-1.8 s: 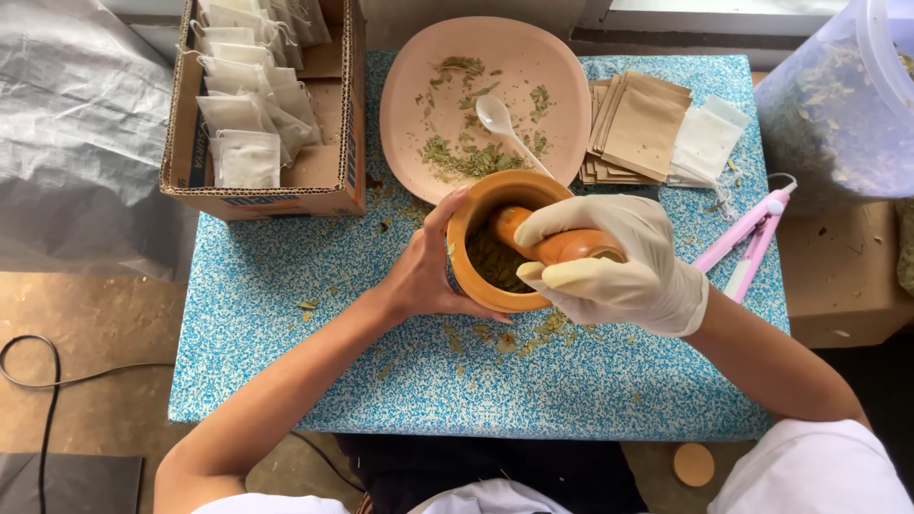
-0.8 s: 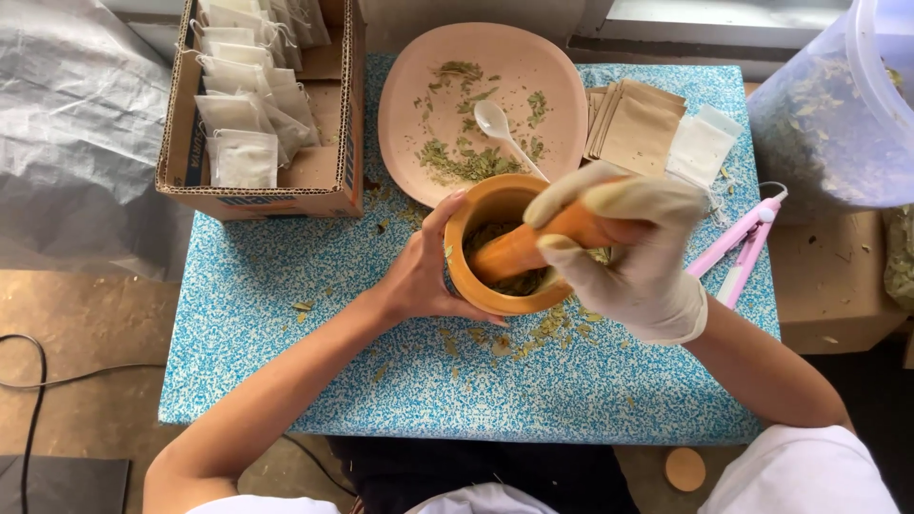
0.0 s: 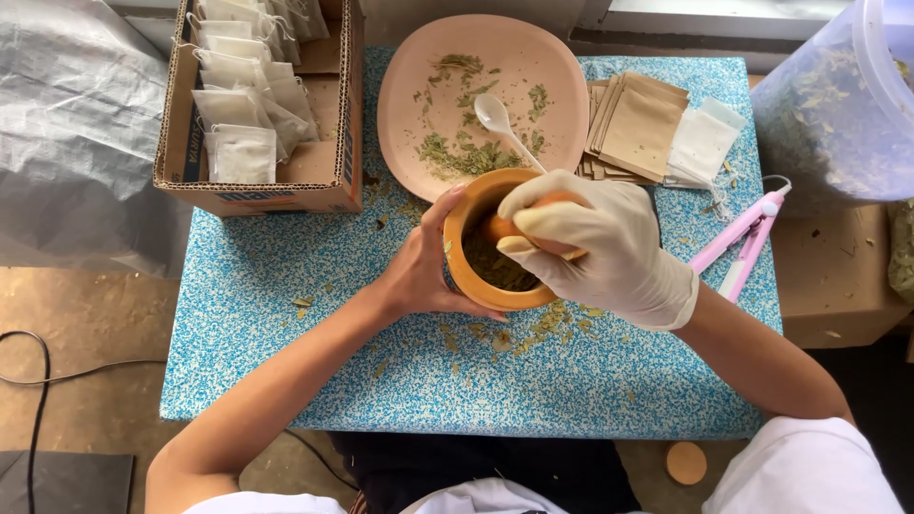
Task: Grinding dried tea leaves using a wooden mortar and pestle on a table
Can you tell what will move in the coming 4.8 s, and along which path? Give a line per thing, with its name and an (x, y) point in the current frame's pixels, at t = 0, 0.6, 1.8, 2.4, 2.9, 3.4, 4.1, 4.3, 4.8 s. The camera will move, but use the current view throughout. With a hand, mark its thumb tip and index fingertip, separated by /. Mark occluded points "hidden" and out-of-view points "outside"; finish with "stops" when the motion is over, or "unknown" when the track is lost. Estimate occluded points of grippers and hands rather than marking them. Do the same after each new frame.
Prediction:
wooden pestle: (540, 226) (540, 219) (556, 236) (570, 236) (551, 225) (561, 248) (560, 238) (570, 241) (540, 243)
right hand: (502, 242)/(527, 242) (499, 225)/(515, 220) (528, 252)/(559, 266) (538, 253)/(564, 255) (510, 233)/(527, 229) (549, 254)/(570, 259) (534, 221)/(547, 258) (553, 228)/(578, 197) (513, 239)/(534, 203)

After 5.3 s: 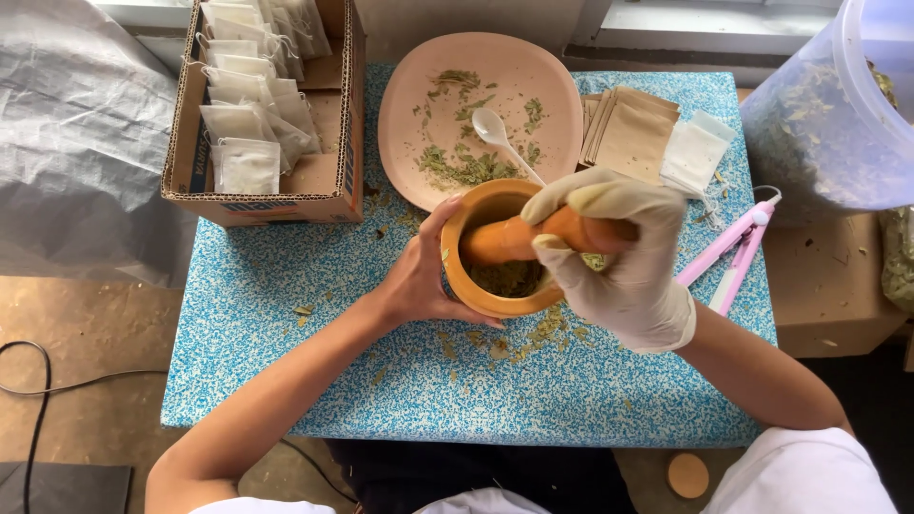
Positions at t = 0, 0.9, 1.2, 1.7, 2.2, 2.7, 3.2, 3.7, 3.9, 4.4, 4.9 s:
wooden pestle: (551, 236) (560, 254) (556, 246) (521, 242) (546, 242) (532, 240) (560, 268) (531, 250) (555, 245) (536, 242) (553, 242)
right hand: (542, 238)/(582, 217) (534, 250)/(545, 260) (532, 242)/(539, 219) (496, 246)/(499, 224) (524, 251)/(545, 233) (499, 235)/(502, 220) (542, 264)/(570, 245) (507, 257)/(522, 218) (555, 257)/(578, 214) (503, 252)/(510, 229) (537, 246)/(549, 216)

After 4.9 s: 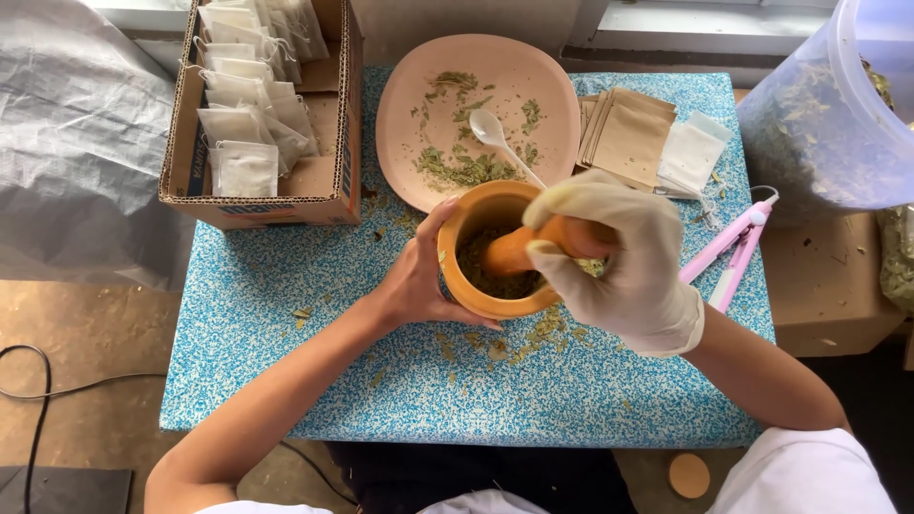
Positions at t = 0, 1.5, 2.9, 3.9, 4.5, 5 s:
wooden pestle: (550, 244) (562, 195) (552, 214) (530, 274) (532, 280) (540, 265)
right hand: (534, 248)/(545, 218) (503, 192)/(540, 197) (493, 217)/(521, 197) (465, 334)/(503, 326) (474, 363)/(504, 324) (502, 333)/(534, 300)

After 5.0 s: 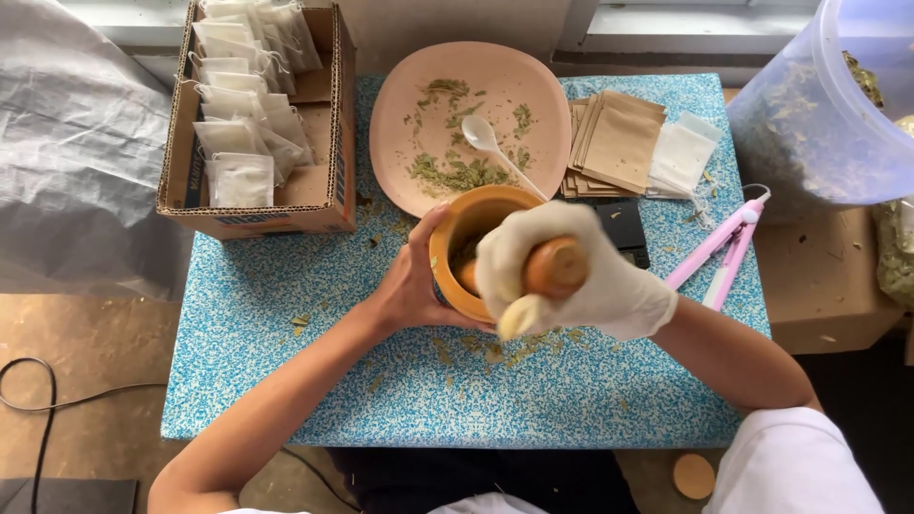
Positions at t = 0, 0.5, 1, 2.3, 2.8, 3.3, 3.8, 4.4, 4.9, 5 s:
wooden pestle: (523, 271) (523, 246) (550, 249) (552, 256) (520, 279) (525, 287) (517, 259) (530, 261) (558, 261) (534, 264)
right hand: (485, 339)/(518, 306) (469, 259)/(500, 255) (492, 264)/(515, 270) (490, 260)/(520, 277) (453, 296)/(502, 304) (465, 342)/(514, 341) (462, 286)/(506, 288) (482, 281)/(513, 290) (493, 295)/(535, 301) (476, 290)/(509, 296)

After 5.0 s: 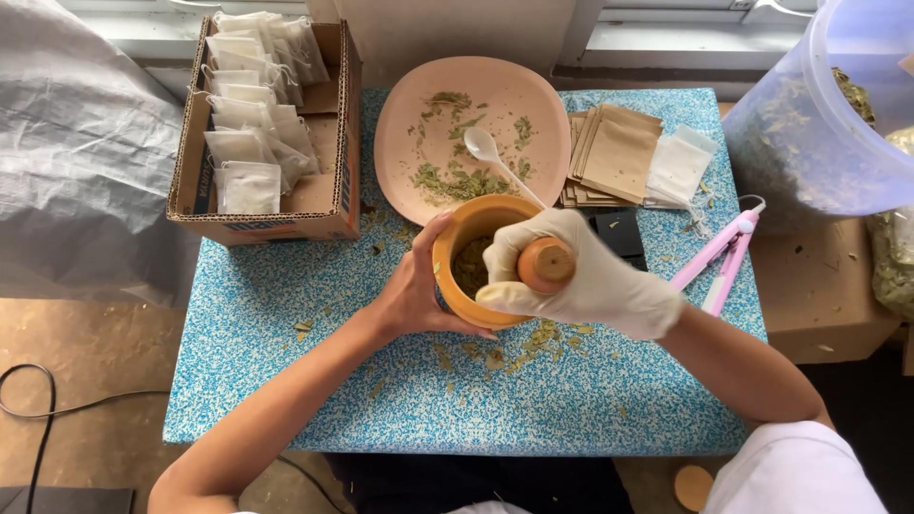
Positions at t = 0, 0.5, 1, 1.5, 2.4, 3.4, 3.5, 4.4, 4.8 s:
wooden pestle: (534, 267) (540, 266) (537, 251) (549, 251) (543, 247) (542, 259) (565, 269) (551, 244) (528, 249)
right hand: (478, 292)/(510, 298) (475, 290)/(522, 303) (476, 268)/(508, 276) (494, 263)/(524, 271) (476, 255)/(505, 264) (475, 289)/(499, 241) (505, 301)/(526, 252) (563, 270)/(586, 253) (507, 273)/(501, 254)

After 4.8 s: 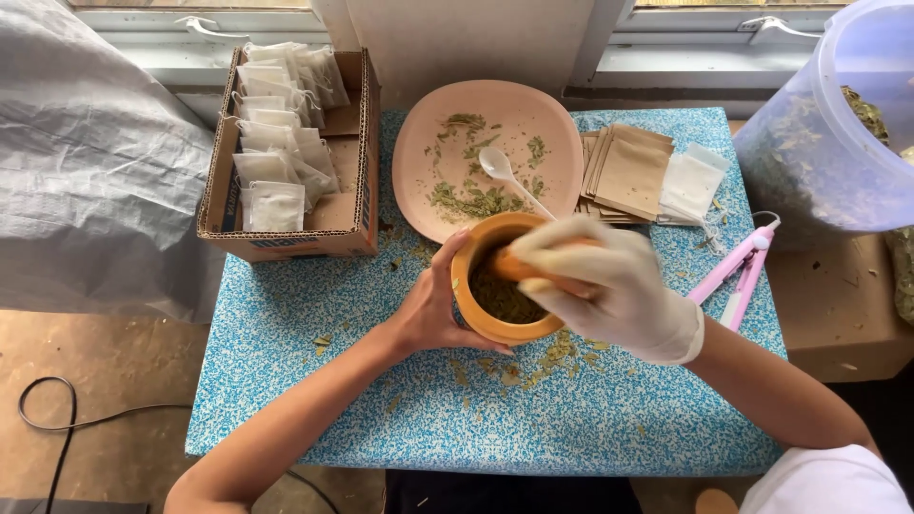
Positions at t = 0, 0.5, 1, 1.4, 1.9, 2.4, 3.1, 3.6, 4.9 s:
wooden pestle: (548, 266) (535, 263) (558, 262) (536, 258) (565, 271) (523, 286) (549, 283) (526, 291) (541, 279)
right hand: (528, 289)/(522, 270) (501, 266)/(503, 236) (537, 272)/(567, 238) (504, 261)/(515, 230) (540, 285)/(571, 276) (491, 300)/(494, 302) (517, 297)/(521, 289) (488, 287)/(513, 295) (512, 272)/(532, 291)

